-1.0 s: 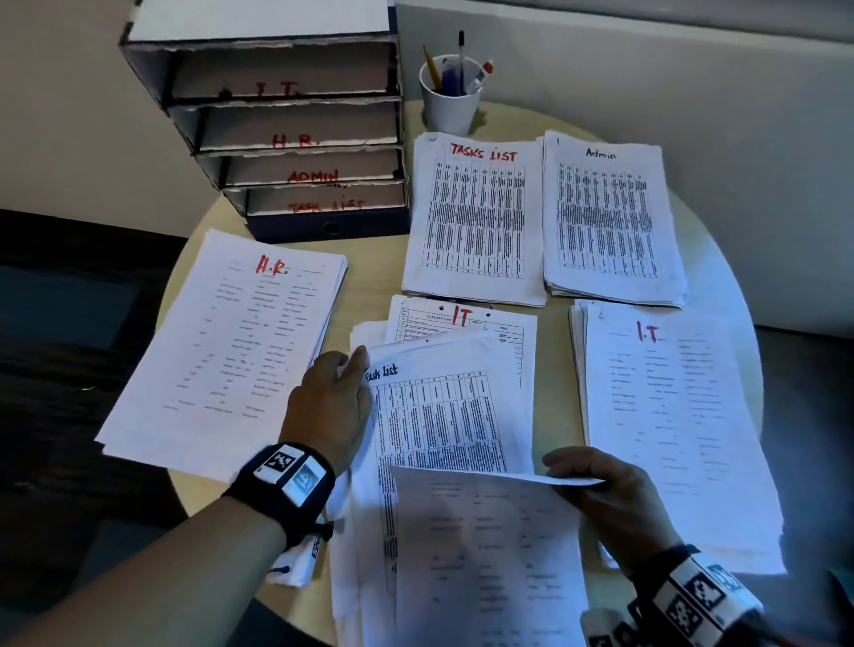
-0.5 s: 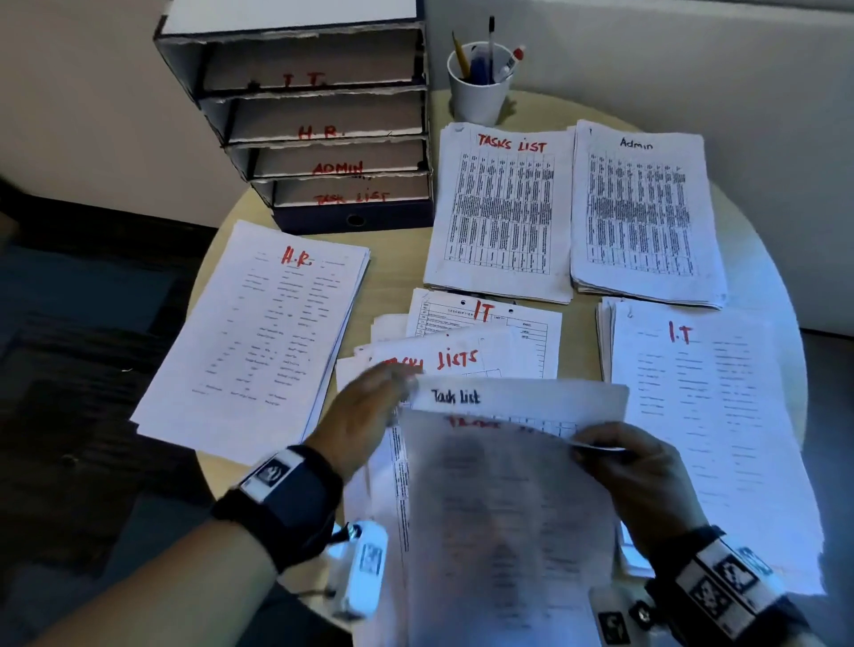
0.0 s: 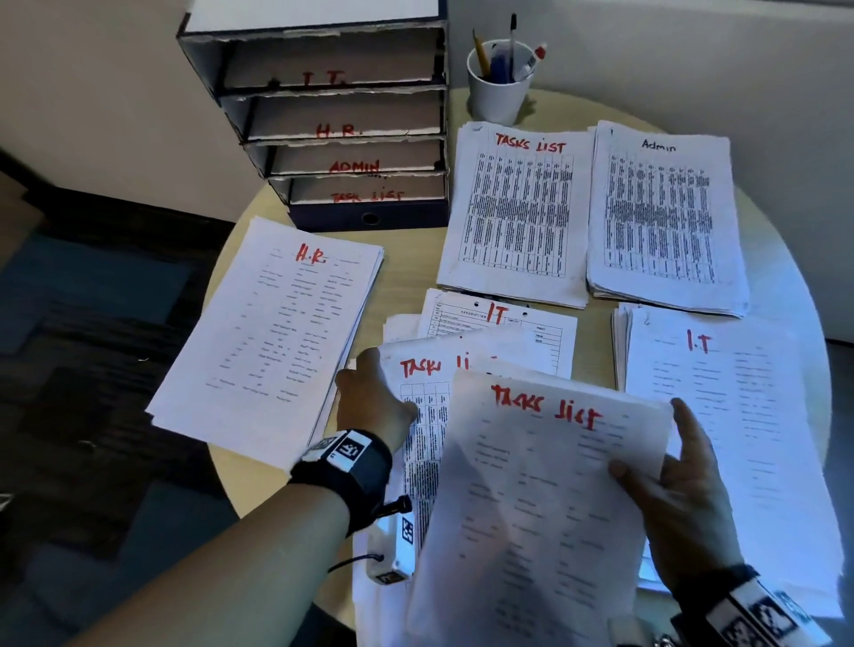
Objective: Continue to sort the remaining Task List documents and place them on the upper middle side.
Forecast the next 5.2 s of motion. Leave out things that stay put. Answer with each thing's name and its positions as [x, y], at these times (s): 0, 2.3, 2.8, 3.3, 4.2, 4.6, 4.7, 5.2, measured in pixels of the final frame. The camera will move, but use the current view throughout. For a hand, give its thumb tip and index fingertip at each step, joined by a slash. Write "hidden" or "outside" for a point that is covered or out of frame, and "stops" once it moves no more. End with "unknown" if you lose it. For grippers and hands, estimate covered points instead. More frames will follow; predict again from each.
Task List paper sheets: [534, 520] [547, 533] hidden hidden [539, 542] [534, 541] [533, 540] [525, 538]
left hand: [414, 408]/[380, 360] [422, 416]/[372, 382] unknown
right hand: [616, 464]/[665, 405] [612, 486]/[613, 447] unknown

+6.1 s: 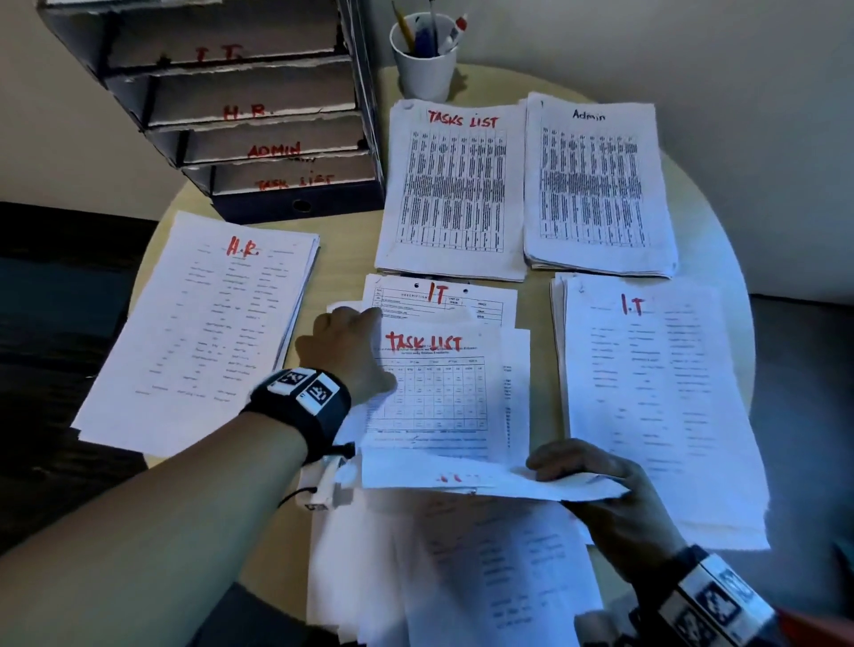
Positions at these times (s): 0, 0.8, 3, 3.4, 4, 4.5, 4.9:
Task List paper sheets: [491, 560] [497, 559] [478, 534] [466, 510] [446, 472] [429, 439] [397, 470]
left hand: [395, 380]/[377, 324] [372, 370]/[361, 340] [351, 376]/[351, 340] unknown
right hand: [552, 485]/[545, 486] [554, 495]/[548, 487] [537, 461]/[544, 415] unknown

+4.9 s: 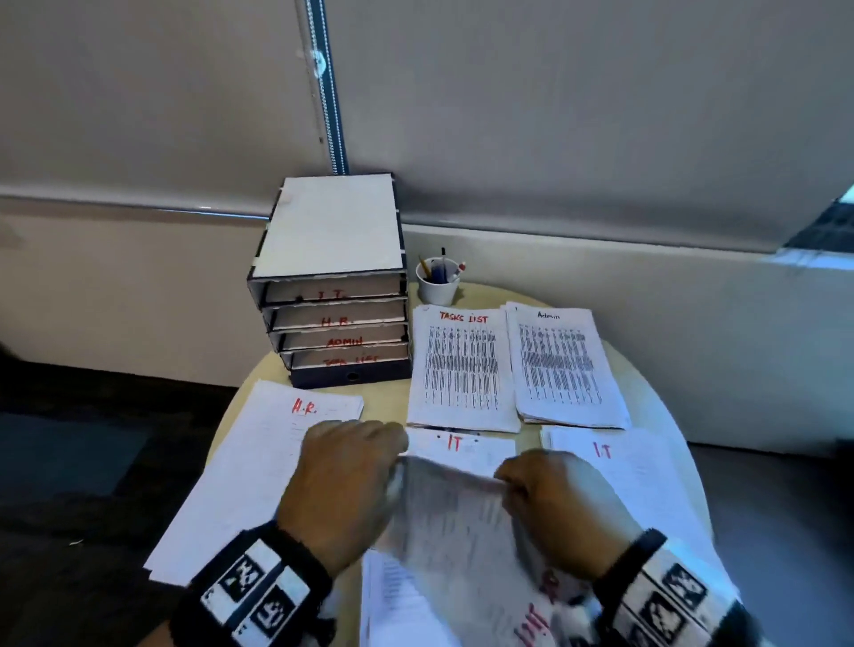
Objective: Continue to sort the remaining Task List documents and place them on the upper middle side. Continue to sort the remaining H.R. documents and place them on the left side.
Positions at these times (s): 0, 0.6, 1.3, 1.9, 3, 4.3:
Task List paper sheets: [467, 547] [455, 451] [450, 478] [490, 492] [463, 369] [463, 366]
H.R. paper sheets: [398, 607] [398, 607] [398, 607] [398, 607] [398, 607] [444, 510]
left hand: [395, 476]/[400, 463] [417, 479]/[409, 465] [417, 506]/[411, 483] [474, 445]/[482, 453] [417, 629]/[396, 576] [373, 490]/[383, 492]
right hand: [508, 491]/[503, 497] [505, 499]/[515, 505] [495, 503]/[497, 507] [544, 487]/[531, 478] [495, 375]/[507, 374] [516, 548]/[518, 542]

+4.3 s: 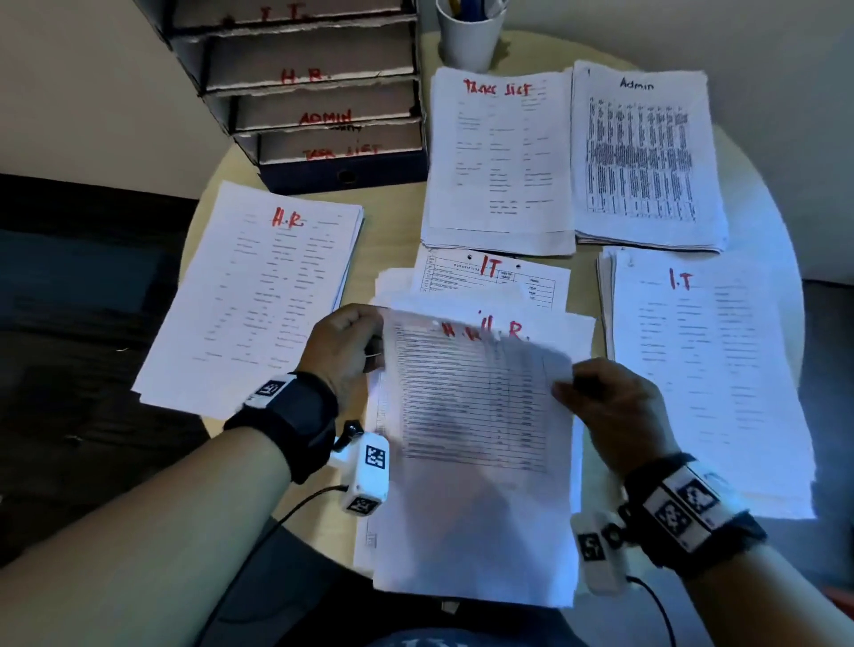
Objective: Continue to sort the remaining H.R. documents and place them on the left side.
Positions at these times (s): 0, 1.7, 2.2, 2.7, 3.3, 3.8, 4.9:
H.R. paper sheets: [476, 454] [605, 463] [661, 487] [641, 461] [612, 458] hidden hidden
left hand: [377, 321]/[388, 324] [459, 379]/[439, 362] [481, 409]/[487, 404] [456, 385]/[424, 350] [449, 370]/[425, 350] unknown
right hand: [553, 391]/[560, 387] [642, 427]/[654, 383] unknown

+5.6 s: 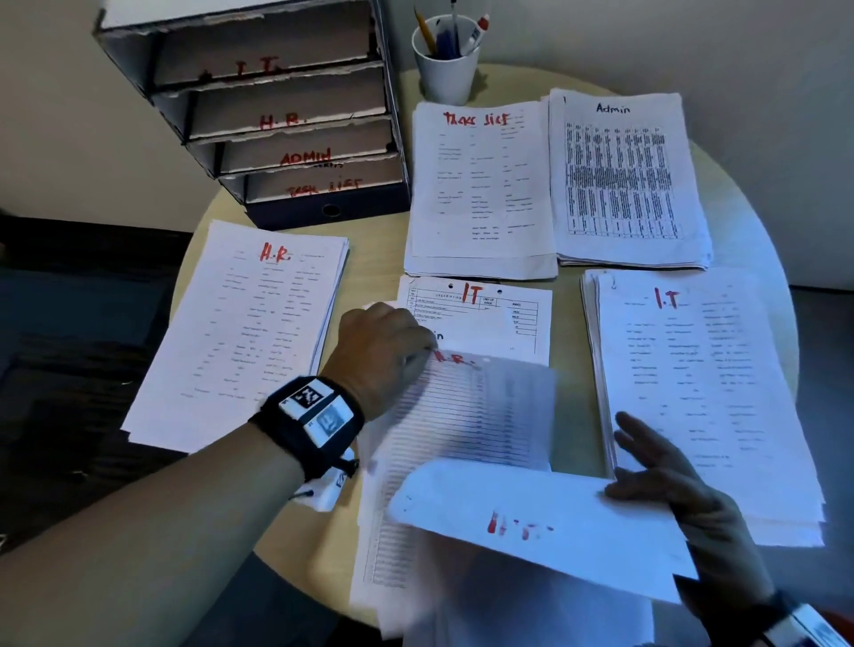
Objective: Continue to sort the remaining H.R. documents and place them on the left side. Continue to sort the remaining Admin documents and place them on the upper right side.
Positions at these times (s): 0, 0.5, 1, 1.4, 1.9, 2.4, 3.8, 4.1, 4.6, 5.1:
H.R. paper sheets: hidden hidden hidden [512, 443] [448, 466] [433, 199] [232, 426] [192, 364] [232, 351] [236, 341]

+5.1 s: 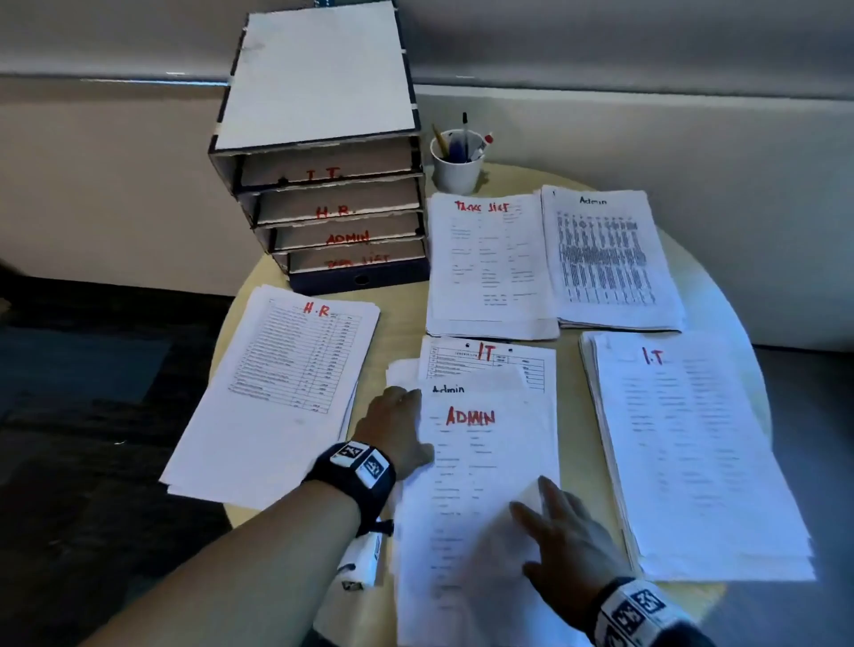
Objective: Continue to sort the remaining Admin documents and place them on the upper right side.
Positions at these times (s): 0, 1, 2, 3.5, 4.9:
Admin paper sheets: [478, 520] [494, 509] [528, 547] [522, 554] [511, 503]
left hand: [434, 448]/[416, 402] [434, 403]/[408, 417] [409, 400]/[414, 408] [413, 385]/[418, 384] [438, 419]/[413, 408]
right hand: [519, 563]/[509, 489] [557, 426]/[572, 440] [581, 453]/[584, 441] [571, 465]/[572, 456] [526, 401]/[528, 396]

